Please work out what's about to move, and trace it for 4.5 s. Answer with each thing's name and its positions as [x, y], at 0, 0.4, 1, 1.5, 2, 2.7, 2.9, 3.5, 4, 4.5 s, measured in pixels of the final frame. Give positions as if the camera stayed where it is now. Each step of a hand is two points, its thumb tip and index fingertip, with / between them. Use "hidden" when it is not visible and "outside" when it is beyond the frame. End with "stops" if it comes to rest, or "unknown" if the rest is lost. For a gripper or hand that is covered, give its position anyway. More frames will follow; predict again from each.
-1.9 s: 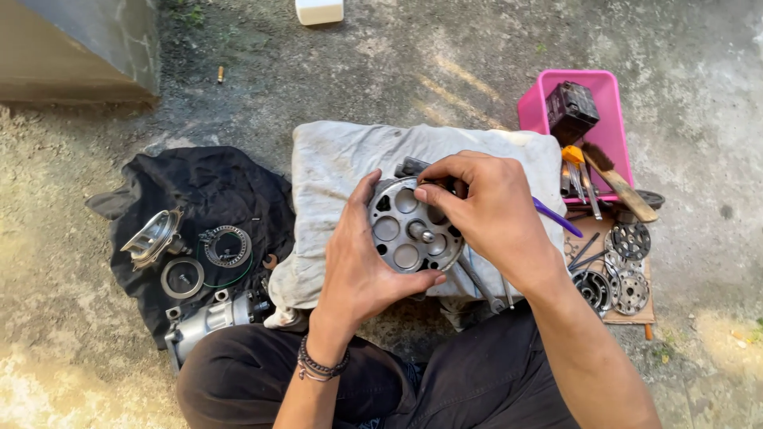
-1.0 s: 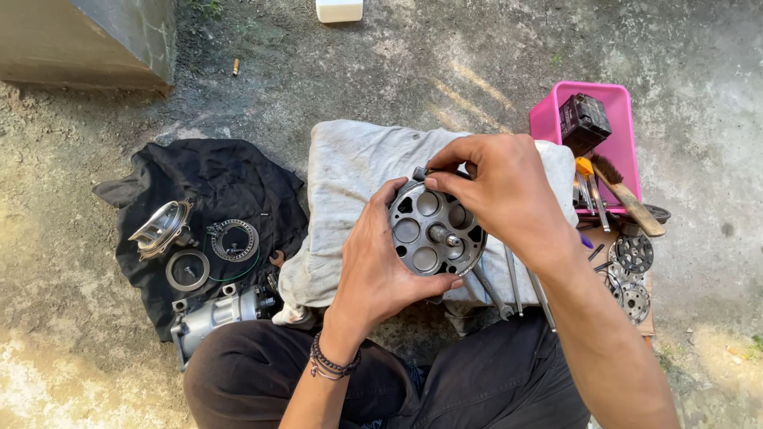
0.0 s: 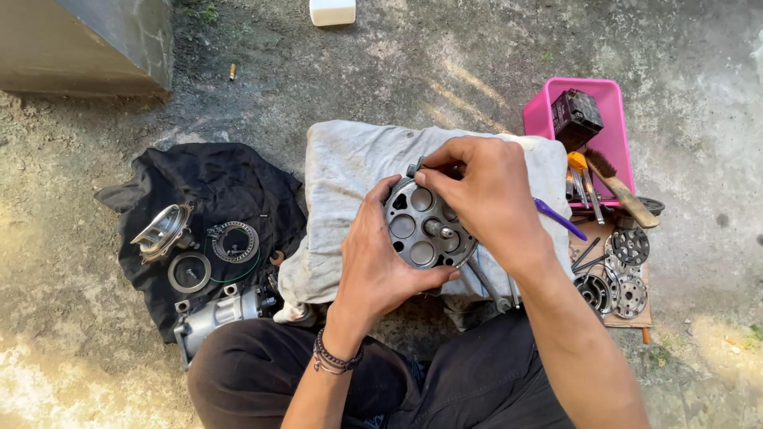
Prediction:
small piece of sandpaper: [432, 169] [444, 176] [427, 170] [430, 180] [413, 180] [419, 182] [426, 180] [415, 183] [422, 174] [416, 200]
right hand: [424, 179]/[426, 167] [438, 188]/[442, 174] [421, 179]/[426, 165] [423, 191]/[425, 173] [405, 191]/[405, 176] [410, 192]/[412, 177] [416, 192]/[419, 172] [408, 193]/[410, 182] [415, 183]/[418, 173] [412, 212]/[414, 198]

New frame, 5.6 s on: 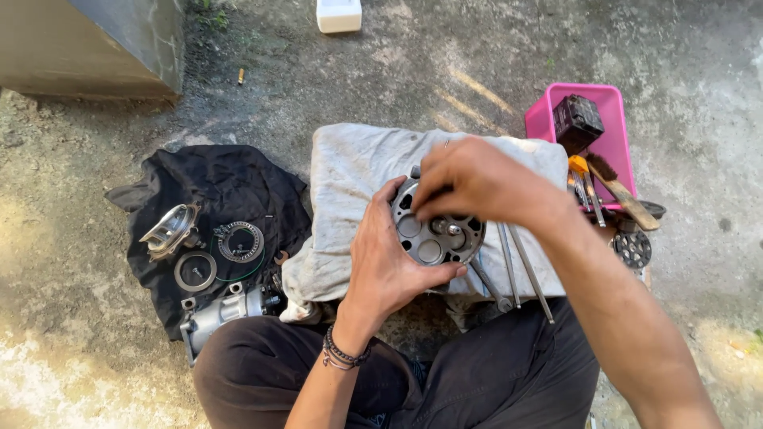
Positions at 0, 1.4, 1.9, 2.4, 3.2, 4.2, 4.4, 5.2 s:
small piece of sandpaper: [420, 211] [401, 202] [392, 205] [456, 161] [468, 253] [436, 246] [436, 242] [447, 234]
left hand: [458, 268]/[397, 181] [457, 267]/[389, 176] [459, 269]/[399, 188] [449, 272]/[399, 180] [466, 286]/[395, 190] [441, 252]/[399, 197] [442, 253]/[400, 197] [447, 253]/[399, 193]
right hand: [422, 219]/[413, 210] [405, 209]/[398, 199] [392, 213]/[395, 207] [439, 182]/[436, 165] [462, 259]/[467, 251] [427, 254]/[434, 242] [429, 257]/[437, 246] [435, 236]/[447, 231]

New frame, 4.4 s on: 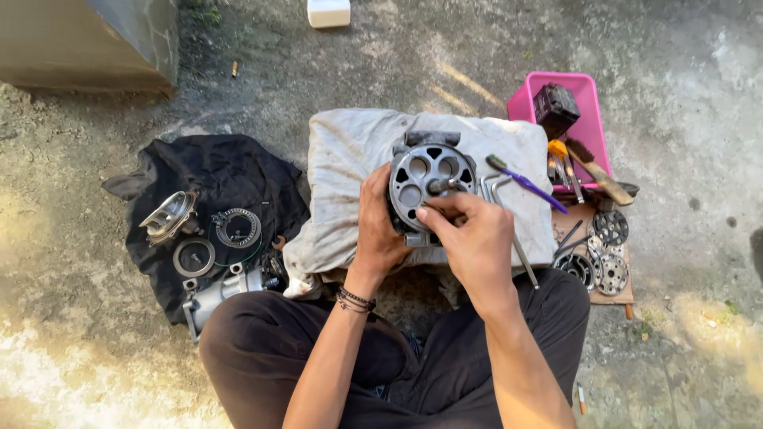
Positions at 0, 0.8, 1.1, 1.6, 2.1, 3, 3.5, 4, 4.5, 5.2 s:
small piece of sandpaper: [429, 207] [439, 198] [438, 198] [435, 197] hidden hidden hidden hidden [512, 229] [479, 212]
left hand: [435, 221]/[395, 168] [441, 222]/[394, 165] [440, 224]/[393, 166] [436, 221]/[396, 168] [433, 220]/[396, 169] [431, 219]/[397, 168] [428, 219]/[396, 172] [430, 223]/[394, 173] [438, 225]/[393, 167] [424, 236]/[388, 154]
right hand: [424, 221]/[430, 211] [428, 200]/[439, 196] [431, 199]/[437, 202] [426, 215]/[423, 200] [426, 222]/[425, 209] [420, 224]/[419, 210] [426, 218]/[425, 204] [426, 216]/[428, 204] [534, 223]/[516, 222] [473, 215]/[469, 213]

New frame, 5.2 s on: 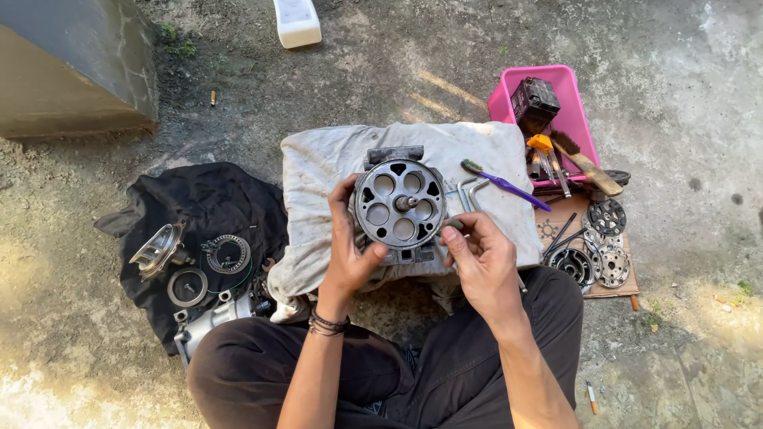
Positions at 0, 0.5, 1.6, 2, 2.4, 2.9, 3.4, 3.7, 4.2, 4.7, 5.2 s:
round metal compressor cylinder block: [399, 205] [406, 209] [386, 183] [385, 173] [380, 166] [388, 186] stops
small piece of sandpaper: [453, 225] [474, 299] [510, 342] [472, 333] [460, 322] [442, 307] [422, 289] [464, 234] [416, 217] [412, 217] [425, 216]
left hand: [394, 255]/[358, 176] [404, 274]/[429, 158] [379, 187]/[374, 124] [386, 167]/[367, 116] [411, 161]/[372, 118] [404, 222]/[378, 127] [419, 252]/[397, 143] [423, 255]/[379, 134] [402, 228]/[364, 188] [386, 224]/[365, 190] [389, 224]/[366, 192]
right hand: [447, 229]/[444, 226] [474, 309]/[470, 295] [515, 347]/[505, 335] [472, 348]/[467, 333] [346, 272]/[353, 260] [348, 295]/[353, 287] [417, 298]/[417, 285] [454, 239]/[457, 221] [411, 221]/[410, 212] [413, 220]/[412, 215] [426, 220]/[420, 219]

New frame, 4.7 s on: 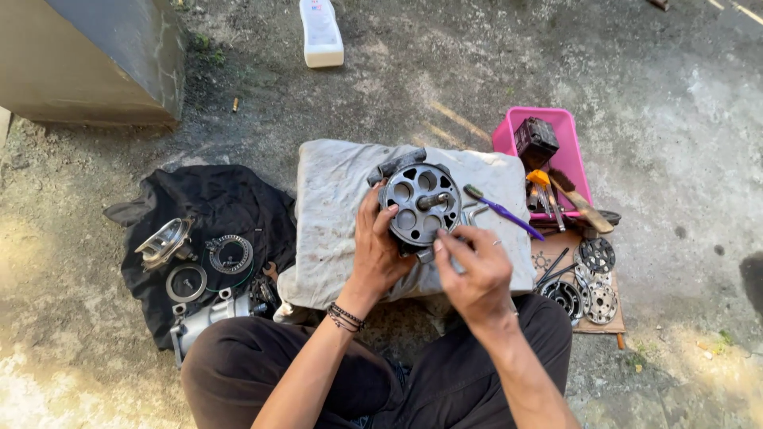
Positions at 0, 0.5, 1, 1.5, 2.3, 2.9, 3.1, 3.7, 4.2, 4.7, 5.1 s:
small piece of sandpaper: [440, 236] [452, 237] [454, 230] hidden hidden hidden hidden hidden hidden hidden hidden
right hand: [440, 240]/[440, 235] [452, 241]/[447, 239] [459, 234]/[451, 229] [436, 224]/[431, 218] [440, 218]/[437, 219] [439, 220]/[437, 221] [444, 215]/[441, 217] [456, 200]/[441, 194] stops

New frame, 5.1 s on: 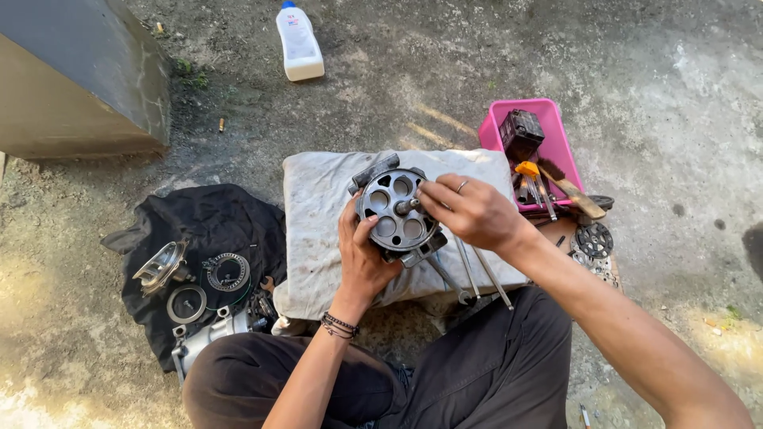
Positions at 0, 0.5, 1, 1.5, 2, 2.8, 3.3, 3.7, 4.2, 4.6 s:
left hand: [403, 240]/[378, 217] [406, 239]/[378, 215] [401, 242]/[379, 218] [402, 239]/[377, 217] [402, 240]/[377, 216] [407, 245]/[357, 198] stops
right hand: [427, 199]/[420, 194] [424, 206]/[418, 202] [430, 196]/[422, 191] [422, 215]/[414, 211] [433, 198]/[426, 195] [399, 239]/[386, 238] [402, 245]/[392, 245] [398, 245]/[388, 243] [402, 243]/[380, 236] [383, 244]/[367, 237]

